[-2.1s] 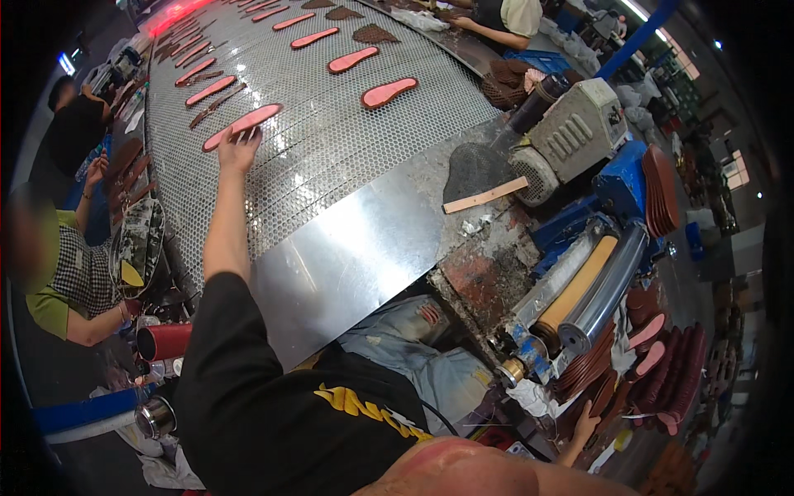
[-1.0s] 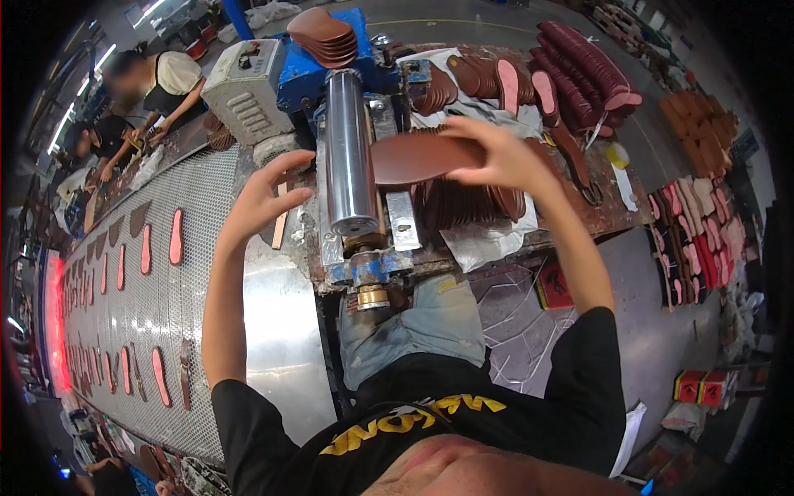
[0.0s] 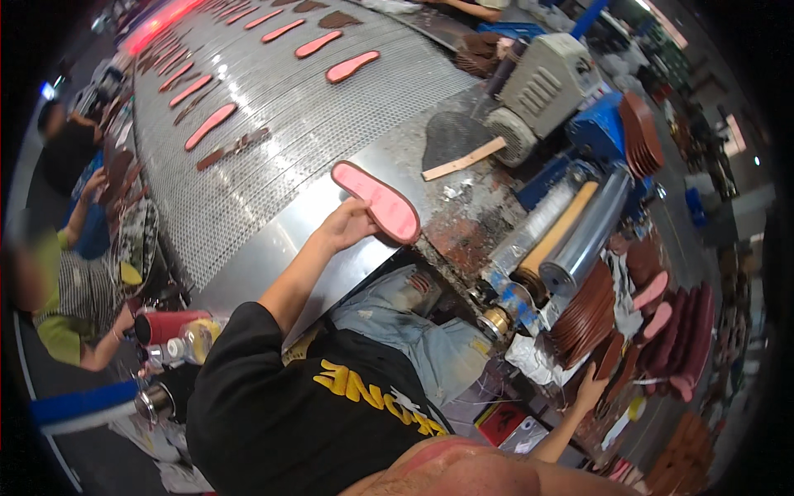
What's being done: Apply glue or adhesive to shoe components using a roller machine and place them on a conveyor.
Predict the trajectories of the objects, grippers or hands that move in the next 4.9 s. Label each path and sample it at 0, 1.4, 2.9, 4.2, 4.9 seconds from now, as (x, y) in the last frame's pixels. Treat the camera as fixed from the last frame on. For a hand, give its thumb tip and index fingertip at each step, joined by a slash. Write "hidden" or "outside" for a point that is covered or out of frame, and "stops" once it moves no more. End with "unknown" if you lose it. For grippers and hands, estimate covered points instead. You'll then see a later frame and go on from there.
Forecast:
brown and pink insole: (376, 201) (227, 139) stops
left hand: (369, 202)/(383, 192) (333, 190)/(324, 202) (345, 203)/(333, 219) (349, 205)/(334, 219) (354, 202)/(340, 217)
right hand: (594, 363)/(607, 374) (591, 365)/(609, 378) (587, 368)/(611, 382) (649, 142)/(664, 135) (654, 138)/(664, 145)

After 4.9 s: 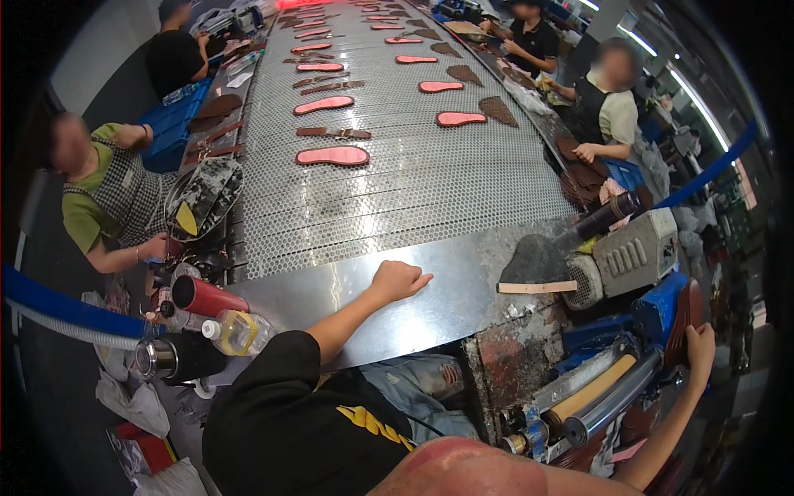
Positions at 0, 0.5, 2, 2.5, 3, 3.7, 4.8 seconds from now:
brown and pink insole: (692, 320) (687, 329) (438, 208) (473, 149) stops
brown and pink insole: hidden hidden hidden hidden (572, 495) (594, 483) (465, 254)
left hand: (429, 278)/(410, 283) (418, 276)/(405, 276) (412, 183)/(421, 201) (431, 140)/(433, 154) (472, 234)/(461, 246) (524, 306)/(524, 304) (445, 260)/(458, 249)
right hand: (693, 327)/(699, 335) (699, 352)/(708, 336) (585, 466)/(585, 469) outside outside outside (688, 312)/(694, 310)

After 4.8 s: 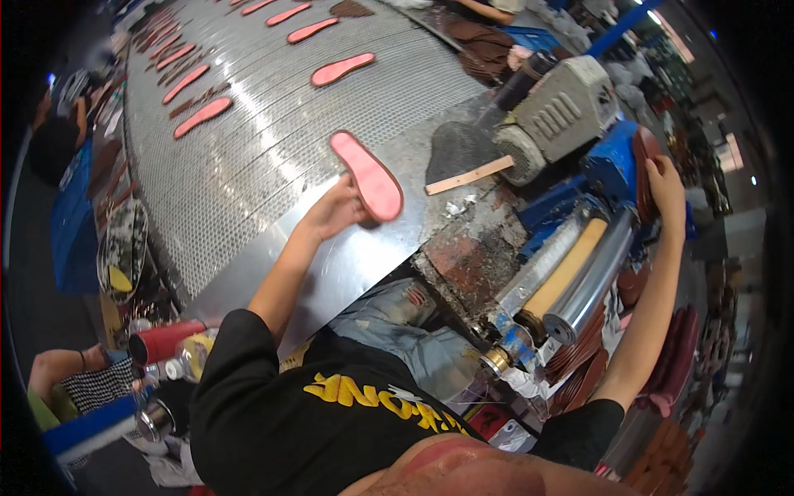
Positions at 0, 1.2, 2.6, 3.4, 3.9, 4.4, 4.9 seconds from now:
brown and pink insole: (366, 175) (238, 157) (227, 135) stops
brown and pink insole: (649, 167) (660, 254) (338, 160) (369, 98) (353, 77) stops
brown and pink insole: hidden hidden hidden hidden (602, 372) (594, 370) (623, 362)
left hand: (355, 189)/(367, 171) (248, 157)/(251, 160) (310, 151)/(326, 166) (343, 90)/(350, 97) (391, 168)/(383, 182) (398, 194)/(395, 194) (424, 189)/(435, 185)
right hand: (650, 159)/(656, 156) (652, 302)/(676, 284) (504, 393)/(501, 385) (463, 417)/(458, 403) (602, 378)/(613, 386) (578, 380)/(587, 392) (601, 375)/(624, 366)

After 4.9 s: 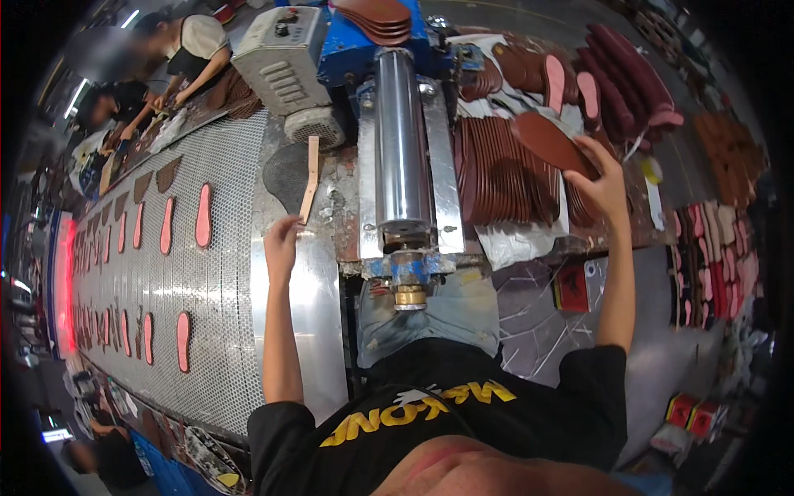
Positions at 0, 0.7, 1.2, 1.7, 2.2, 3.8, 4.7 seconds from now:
brown and pink insole: (555, 145) (325, 169) (245, 304) (234, 346) (229, 345) (203, 341) (203, 341)
brown and pink insole: (373, 10) (373, 10) (373, 10) (373, 10) (368, 6) (291, 188) (224, 213)
left hand: (294, 229)/(298, 217) (330, 189)/(323, 139) (254, 303)/(256, 288) (238, 346)/(239, 337) (230, 352)/(236, 341) (288, 236)/(278, 195) (223, 246)/(219, 238)
right hand: (568, 171)/(577, 139) (506, 181)/(505, 170) (510, 214)/(507, 208) (550, 142)/(556, 157) (360, 14)/outside (485, 289)/(486, 289) (511, 310)/(505, 303)

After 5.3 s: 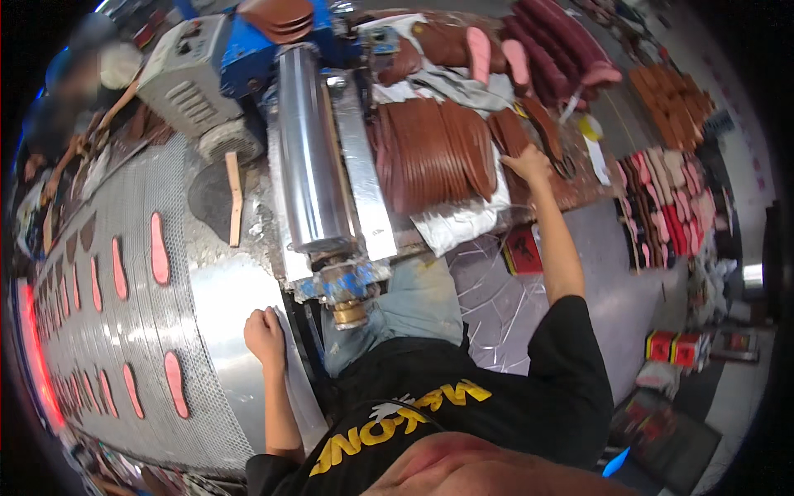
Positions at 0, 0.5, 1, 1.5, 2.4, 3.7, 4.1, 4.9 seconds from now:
small stack of brown insoles: (509, 133) (511, 143) (502, 151) (531, 119) (541, 173) hidden hidden hidden
brown and pink insole: hidden hidden hidden hidden hidden (253, 117) (153, 215) (200, 380)
left hand: (269, 310)/(268, 323) (286, 318)/(281, 322) (386, 349)/(382, 351) (528, 178)/(504, 146) (569, 162)/(533, 113) (311, 246)/(297, 162) (264, 236)/(239, 192) (224, 386)/(232, 382)
right hand: (504, 160)/(530, 149) (501, 158)/(526, 137) (493, 159)/(518, 143) (533, 91)/(521, 103) (521, 189)/(514, 175) (415, 176)/(377, 120) (453, 180)/(446, 165) (492, 173)/(489, 171)

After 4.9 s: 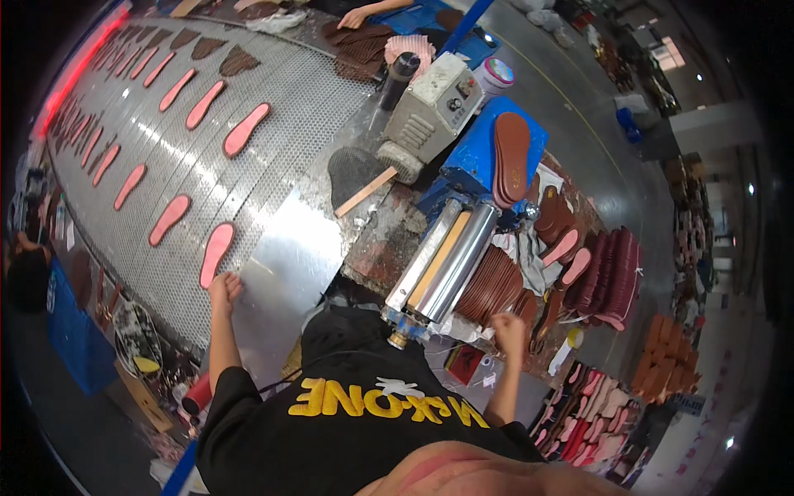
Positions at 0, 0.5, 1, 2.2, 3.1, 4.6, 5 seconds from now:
brown and pink insole: (512, 155) (517, 155) (516, 142) (387, 221) (277, 145) (274, 133) (274, 133)
brown and pink insole: hidden hidden hidden hidden hidden (495, 290) (453, 264)
left hand: (225, 271)/(230, 272) (219, 236)/(211, 238) (224, 248)/(219, 245) (352, 235)/(372, 202) (259, 151)/(262, 155) (378, 254)/(382, 233) (418, 275)/(444, 232)
right hand: (497, 320)/(497, 316) (518, 174)/(541, 179) (525, 179)/(540, 171) (469, 311)/(473, 297) (456, 369)/(457, 364) (505, 312)/(524, 293) (480, 292)/(499, 270)

